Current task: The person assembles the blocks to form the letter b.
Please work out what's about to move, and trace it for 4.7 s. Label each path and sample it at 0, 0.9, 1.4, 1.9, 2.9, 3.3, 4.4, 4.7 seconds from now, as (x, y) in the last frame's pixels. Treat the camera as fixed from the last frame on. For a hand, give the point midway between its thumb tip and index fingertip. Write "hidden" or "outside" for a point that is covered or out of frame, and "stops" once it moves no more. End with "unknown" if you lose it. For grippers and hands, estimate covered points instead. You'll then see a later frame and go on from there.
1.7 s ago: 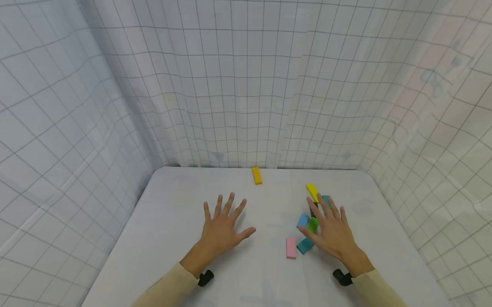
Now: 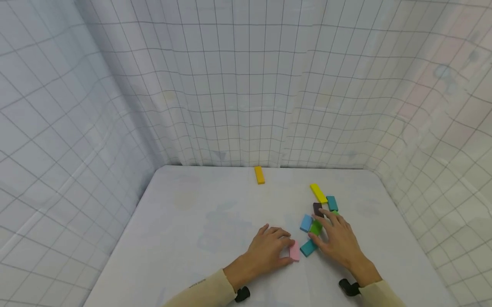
pink block: (294, 251) (290, 249) (278, 246) (267, 244) (257, 244) stops
left hand: (286, 251) (279, 250) (268, 248) (257, 244) (248, 246) stops

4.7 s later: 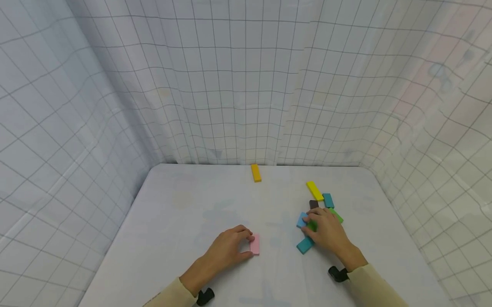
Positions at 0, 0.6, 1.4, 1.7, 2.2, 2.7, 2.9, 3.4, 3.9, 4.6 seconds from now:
light blue block: (303, 220) (300, 219) (290, 216) (287, 216) (281, 215) (272, 216) (269, 217) (264, 217) (259, 218) (256, 221)
right hand: (296, 225) (293, 224) (283, 220) (279, 218) (273, 218) (265, 218) (261, 218) (256, 218) (252, 220) (248, 222)

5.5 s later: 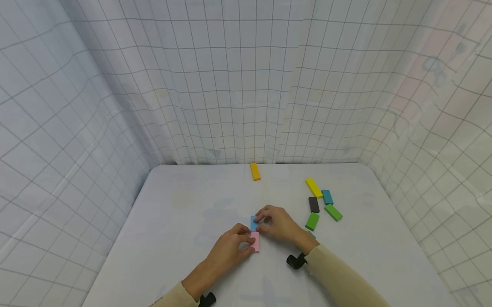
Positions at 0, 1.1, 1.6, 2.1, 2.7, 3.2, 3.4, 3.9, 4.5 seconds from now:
right hand: (248, 226) (248, 226) (248, 225) (250, 210) (251, 190) (249, 186) (249, 186) (250, 187) (251, 191)

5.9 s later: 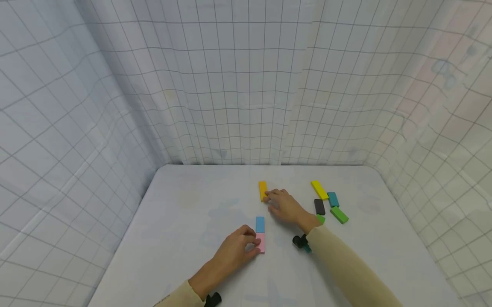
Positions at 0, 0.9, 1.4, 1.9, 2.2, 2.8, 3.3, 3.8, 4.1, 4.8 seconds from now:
orange block: (263, 191) (264, 198) (263, 199) (262, 201) (261, 202) (260, 205) stops
right hand: (259, 205) (257, 204) (257, 207) (257, 208) (256, 209) (255, 212) stops

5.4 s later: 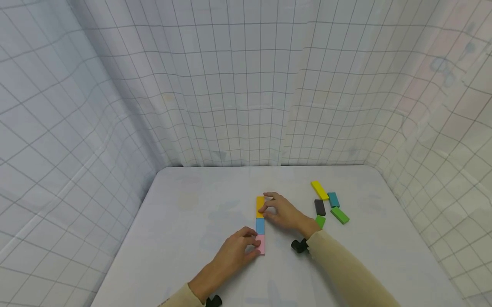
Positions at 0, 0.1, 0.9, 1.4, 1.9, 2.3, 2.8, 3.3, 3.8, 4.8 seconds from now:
yellow block: (320, 190) (320, 190) (320, 190) (320, 190) (320, 190) (320, 190) (319, 190) (317, 190) (312, 188) (291, 185)
right hand: (254, 215) (254, 214) (259, 206) (271, 200) (286, 193) (299, 188) (308, 188) (308, 190) (304, 188) (283, 186)

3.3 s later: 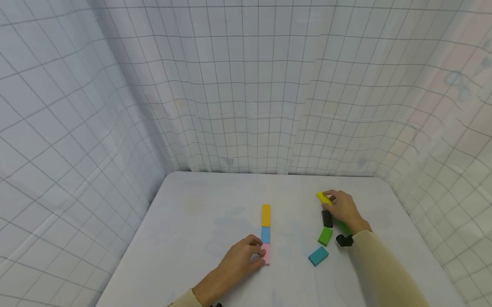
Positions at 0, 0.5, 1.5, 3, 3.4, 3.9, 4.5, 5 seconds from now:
yellow block: (325, 200) (320, 198) (299, 193) (275, 193) stops
right hand: (315, 199) (311, 197) (290, 194) (266, 194) (265, 196) (272, 195) (271, 200) (266, 199)

